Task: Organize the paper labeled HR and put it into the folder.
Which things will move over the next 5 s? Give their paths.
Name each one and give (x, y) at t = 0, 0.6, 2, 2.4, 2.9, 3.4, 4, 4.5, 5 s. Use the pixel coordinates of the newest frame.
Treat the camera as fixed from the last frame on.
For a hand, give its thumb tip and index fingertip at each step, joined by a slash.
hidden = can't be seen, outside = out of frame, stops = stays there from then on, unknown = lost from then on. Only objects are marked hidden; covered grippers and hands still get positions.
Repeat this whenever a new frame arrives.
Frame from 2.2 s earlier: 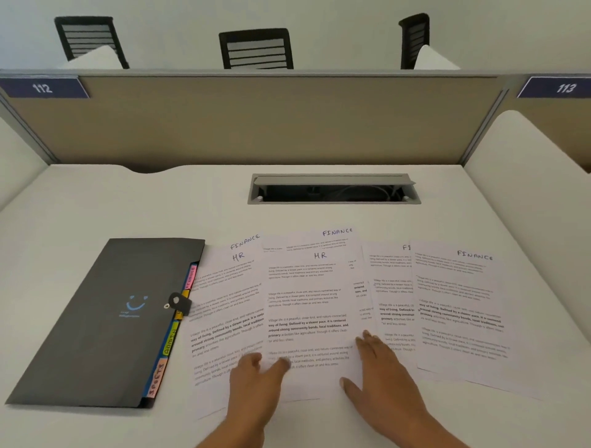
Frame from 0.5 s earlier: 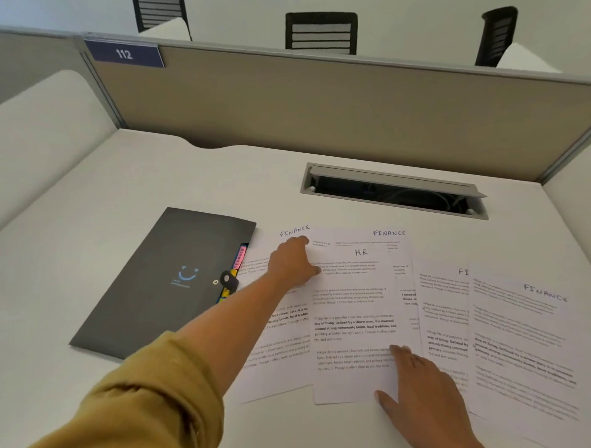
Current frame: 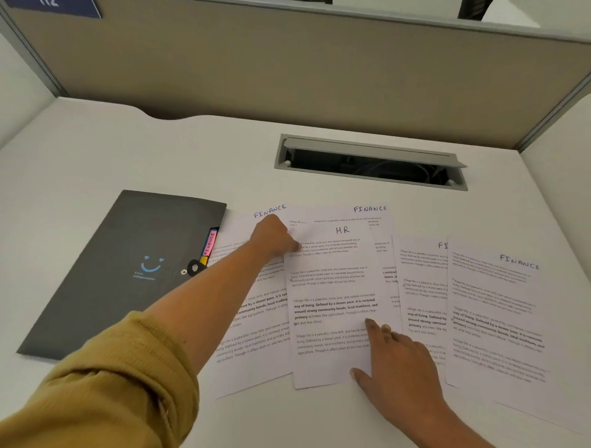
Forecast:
paper labeled HR: (332, 300) (344, 298) (376, 300) (380, 296) (349, 297) (385, 308) (387, 265) (375, 295) (362, 288)
paper labeled HR: (257, 319) (257, 319) (256, 300) (259, 297) (268, 329) (299, 309) (292, 303) hidden hidden
left hand: (301, 246)/(285, 237) (322, 246)/(319, 234) (284, 242)/(285, 209) (284, 221)/(287, 218) (350, 234)/(355, 230) (296, 214)/(306, 220) (324, 236)/(331, 228) (336, 274)/(335, 240) (318, 290)/(317, 278)
right hand: (349, 359)/(370, 308) (378, 296)/(415, 259) (409, 285)/(403, 276) (413, 275)/(407, 273) (397, 282)/(386, 262) (436, 287)/(432, 280) (425, 271)/(419, 257) (407, 293)/(419, 267) (385, 307)/(394, 283)

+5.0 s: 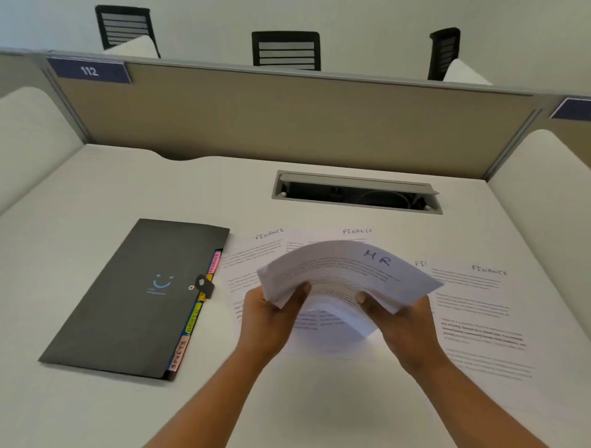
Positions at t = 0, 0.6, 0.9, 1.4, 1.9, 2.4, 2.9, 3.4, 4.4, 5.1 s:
dark grey smiley folder: (143, 293) (143, 293) (143, 293) (143, 293) (143, 291) (138, 285) (137, 271) (148, 271) (147, 275) (156, 277)
paper labeled HR: (342, 282) (299, 306) (291, 305) (273, 312) (274, 303) (274, 301) (246, 292) (200, 281) (182, 291) (184, 276)
left hand: (307, 286)/(305, 272) (213, 274)/(210, 265) (190, 311)/(161, 284) (172, 330)/(166, 295) (159, 319)/(176, 296) (144, 311)/(154, 299) (126, 291)/(130, 291) (137, 291)/(146, 277) (137, 290)/(145, 285) (158, 294)/(162, 270)
right hand: (359, 294)/(364, 273) (332, 301)/(325, 299) (316, 307)/(315, 308) (301, 312)/(297, 316) (300, 304)/(298, 302) (299, 301)/(297, 301) (280, 285)/(272, 282) (235, 263)/(225, 261) (196, 274)/(207, 238) (169, 300)/(194, 275)

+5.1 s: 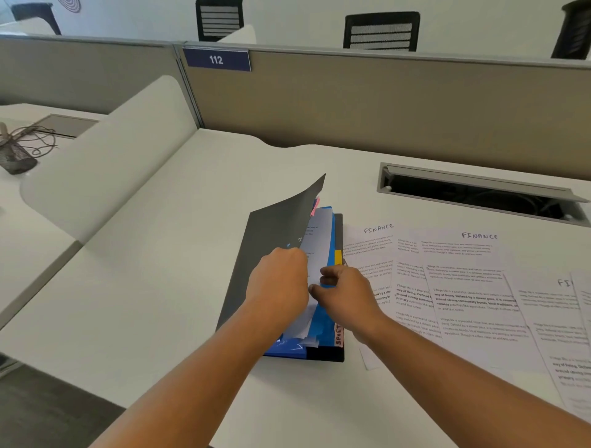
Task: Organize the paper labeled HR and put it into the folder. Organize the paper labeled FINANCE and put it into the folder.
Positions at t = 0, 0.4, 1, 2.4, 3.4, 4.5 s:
dark grey smiley folder: (270, 259) (272, 261) (279, 261) (255, 267) stops
papers labeled FINANCE: (489, 305) (489, 305) (489, 305) (489, 305) outside (588, 356)
left hand: (302, 278)/(303, 255) (306, 277)/(307, 259) (309, 279)/(310, 257) (333, 303)/(302, 275) outside/(587, 394) outside/(581, 368)
right hand: (306, 284)/(322, 263) (307, 283)/(322, 264) (318, 261)/(327, 249) (475, 361)/(483, 330) outside outside

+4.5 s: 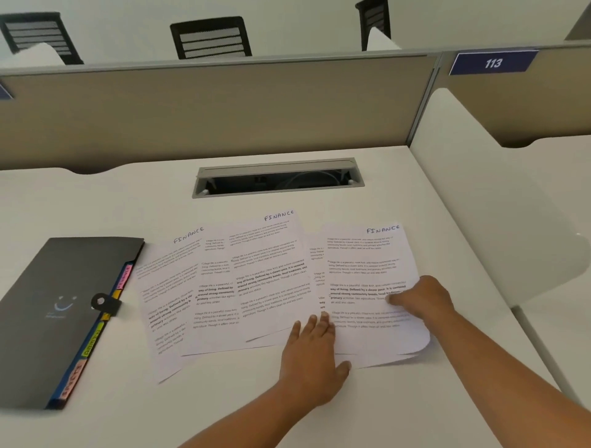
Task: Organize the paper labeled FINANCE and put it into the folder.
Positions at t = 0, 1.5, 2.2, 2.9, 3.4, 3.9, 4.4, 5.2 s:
papers labeled FINANCE: (369, 291) (315, 245) (298, 263) (289, 259) (272, 271) (271, 274) (269, 274) (267, 267)
left hand: (348, 353)/(331, 309) (200, 268)/(198, 268) (224, 275)/(221, 275) (175, 284)/(179, 281) (180, 279)/(159, 280) (190, 270)/(185, 272) (194, 274)/(192, 269) (170, 264)/(179, 271)
right hand: (385, 301)/(399, 297) (308, 258)/(309, 254) (298, 262)/(300, 260) (285, 261)/(285, 257) (271, 267)/(273, 265) (271, 268)/(274, 266) (271, 268)/(273, 265) (263, 266)/(266, 261)

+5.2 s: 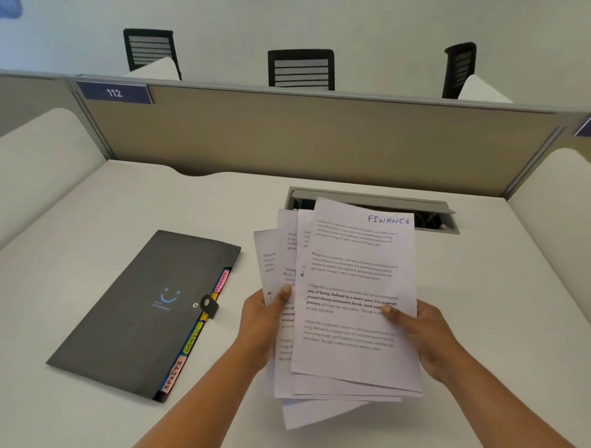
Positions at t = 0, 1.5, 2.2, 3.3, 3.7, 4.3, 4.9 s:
papers labeled FINANCE: (353, 300) (370, 309) (351, 311) (360, 283) (367, 280) (362, 294) (358, 299)
left hand: (294, 286)/(296, 292) (256, 250)/(262, 258) (315, 297)/(315, 285) (307, 233)/(350, 237) (334, 255)/(343, 245) (327, 285)/(328, 268) (326, 303)/(327, 292)
right hand: (381, 306)/(378, 299) (405, 321)/(402, 307) (380, 307)/(377, 294) (386, 276)/(392, 250) (390, 276)/(395, 253) (382, 298)/(387, 277) (374, 312)/(378, 287)

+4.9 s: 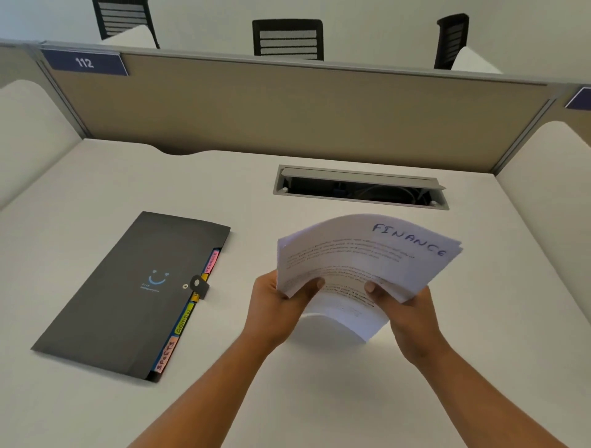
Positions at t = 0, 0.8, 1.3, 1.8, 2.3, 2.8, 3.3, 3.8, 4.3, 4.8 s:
dark grey smiley folder: (139, 289) (139, 289) (139, 289) (139, 289) (148, 291) (155, 285) (191, 287) (208, 289) (215, 287) (221, 285)
papers labeled FINANCE: (351, 272) (320, 275) (315, 280) (330, 288) (335, 283) (328, 283) (308, 254) (278, 297) (269, 285) (271, 283)
left hand: (318, 278)/(319, 266) (278, 282)/(282, 265) (272, 282)/(274, 273) (182, 316)/(143, 292) (163, 307)/(177, 288) (171, 301)/(184, 287) (205, 285)/(217, 275) (229, 283)/(237, 283) (253, 285)/(251, 272) (264, 284)/(257, 267)
right hand: (366, 285)/(370, 260) (355, 294)/(345, 290) (337, 307)/(332, 305) (348, 309)/(345, 307) (353, 303)/(350, 302) (350, 299)/(347, 298) (337, 259)/(331, 268) (305, 282)/(294, 278) (275, 288)/(291, 256) (282, 288)/(282, 263)

